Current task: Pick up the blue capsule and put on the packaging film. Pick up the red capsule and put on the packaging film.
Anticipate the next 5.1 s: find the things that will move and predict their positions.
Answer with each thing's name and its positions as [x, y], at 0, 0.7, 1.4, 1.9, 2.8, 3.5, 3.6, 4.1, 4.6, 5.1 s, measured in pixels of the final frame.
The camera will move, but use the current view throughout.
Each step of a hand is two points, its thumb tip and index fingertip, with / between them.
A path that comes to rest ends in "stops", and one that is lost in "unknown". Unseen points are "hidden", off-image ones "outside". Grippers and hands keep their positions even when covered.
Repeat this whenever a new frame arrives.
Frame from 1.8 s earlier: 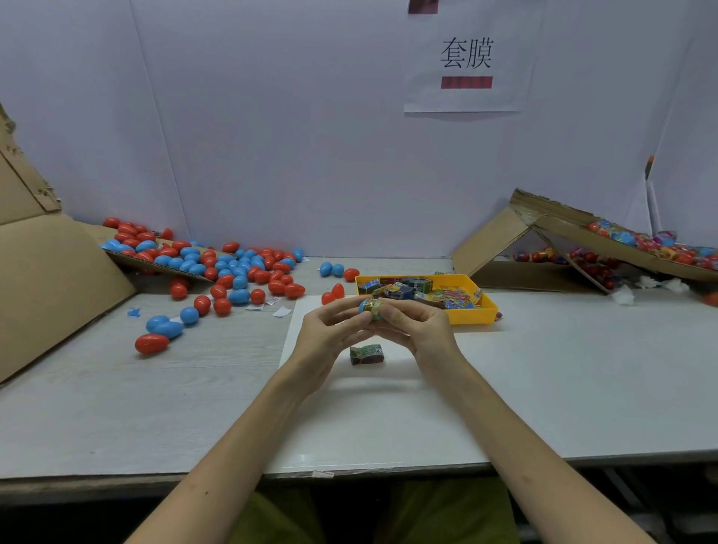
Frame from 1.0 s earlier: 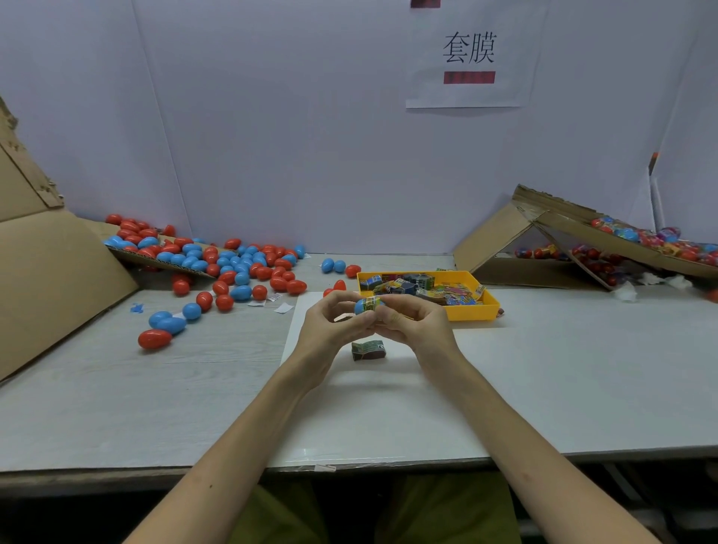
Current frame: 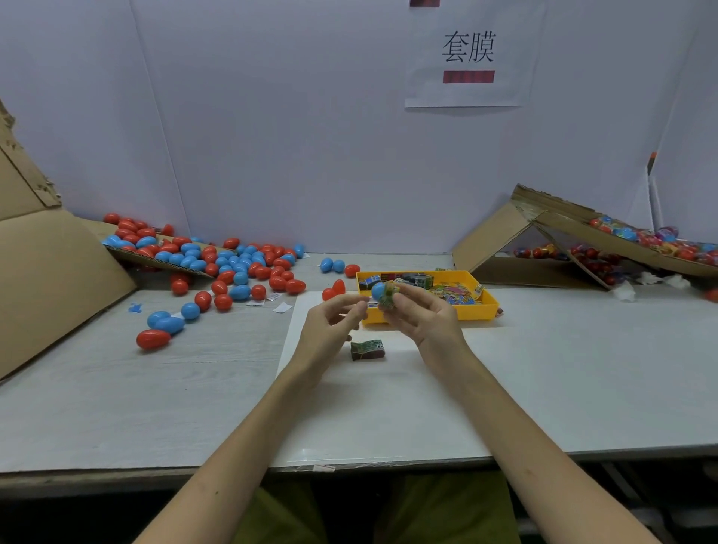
green printed film sleeve: [368, 345] [375, 342] [396, 336] [377, 322] [370, 318] [368, 324] [369, 325] [381, 307] [378, 311] [376, 299]
red capsule: [295, 287] [295, 287] [295, 287] [295, 287] [295, 287] [295, 287] [295, 287] [295, 287] [304, 285] [339, 293]
left hand: [364, 302]/[369, 298] [374, 353]/[375, 326] [375, 354]/[372, 328] [377, 322]/[378, 322] [370, 317]/[368, 324] [368, 319]/[365, 328] [366, 321]/[366, 329] [297, 279]/[292, 262] [305, 286]/[301, 286] [333, 291]/[339, 282]
right hand: [393, 295]/[391, 283] [413, 264]/[410, 273] [399, 327]/[397, 321] [379, 319]/[379, 314] [374, 320]/[372, 316] [371, 323]/[369, 320] [372, 323]/[367, 319] [384, 308]/[383, 301] [382, 314]/[378, 307] [383, 308]/[379, 292]

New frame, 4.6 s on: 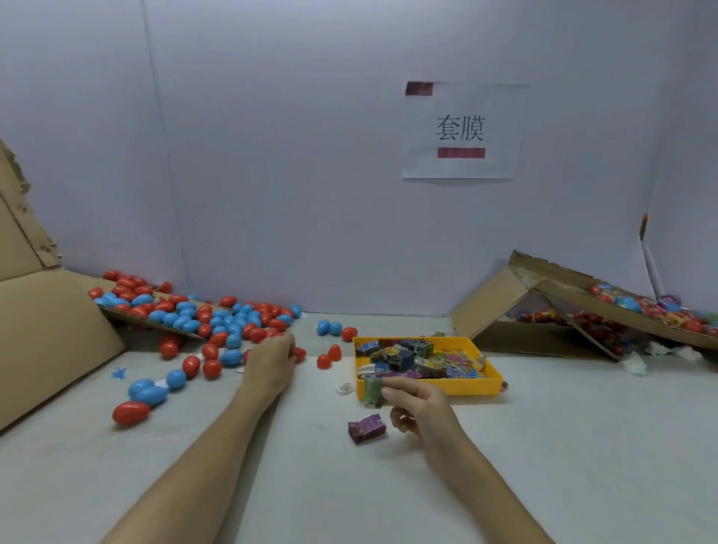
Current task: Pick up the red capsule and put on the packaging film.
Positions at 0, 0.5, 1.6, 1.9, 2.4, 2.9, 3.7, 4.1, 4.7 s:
green printed film sleeve: [374, 390] [372, 376] [369, 388] [367, 393] [368, 396] [366, 396] [365, 362] [362, 366] [361, 370]
red capsule: [297, 354] [331, 373] [351, 400] [351, 403] [350, 405] [351, 405] [363, 385] stops
left hand: [299, 352]/[295, 352] [327, 365]/[333, 354] [362, 397]/[362, 378] [363, 399]/[361, 377] [364, 405]/[362, 385] [366, 404]/[359, 388] [355, 373]/[369, 366] [355, 380]/[370, 374] [356, 377]/[375, 378]
right hand: [378, 391]/[374, 382] [379, 385]/[375, 367] [373, 384]/[370, 384] [371, 388]/[368, 389] [369, 397]/[363, 400] [368, 394]/[363, 393] [360, 393]/[375, 363] [371, 391]/[375, 375] [371, 390]/[376, 363]

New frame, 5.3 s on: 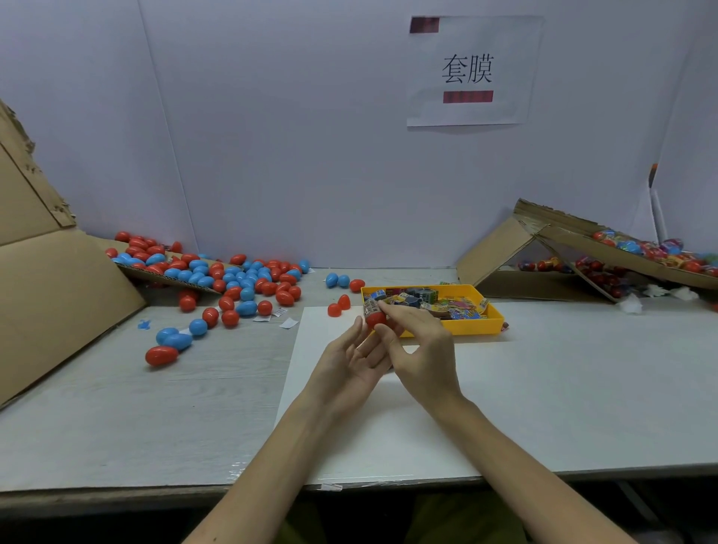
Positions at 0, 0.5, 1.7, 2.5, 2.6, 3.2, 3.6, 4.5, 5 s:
green printed film sleeve: [372, 308] [371, 312] [372, 323] [372, 323] [371, 323] [371, 324] [373, 325] [378, 323] [381, 321]
left hand: [369, 317]/[392, 317] [369, 314]/[389, 312] [360, 314]/[357, 312] [357, 320]/[362, 319] [355, 319]/[362, 319] [362, 319]/[359, 310] [365, 319]/[363, 308] [385, 326]/[377, 313] [376, 325]/[375, 313]
right hand: [381, 323]/[382, 297] [378, 325]/[378, 298] [382, 324]/[384, 317] [380, 329]/[383, 318] [377, 332]/[381, 318] [381, 327]/[383, 318] [382, 325]/[383, 318] [380, 320]/[383, 317] [383, 324]/[389, 323]

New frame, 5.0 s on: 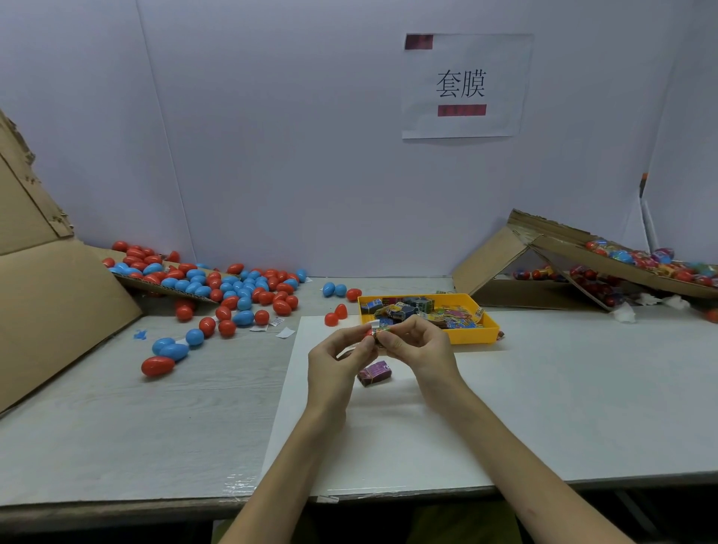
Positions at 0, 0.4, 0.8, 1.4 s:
right hand: [379, 334]/[385, 332] [380, 328]/[381, 328] [379, 333]/[375, 326] [377, 333]/[374, 321]

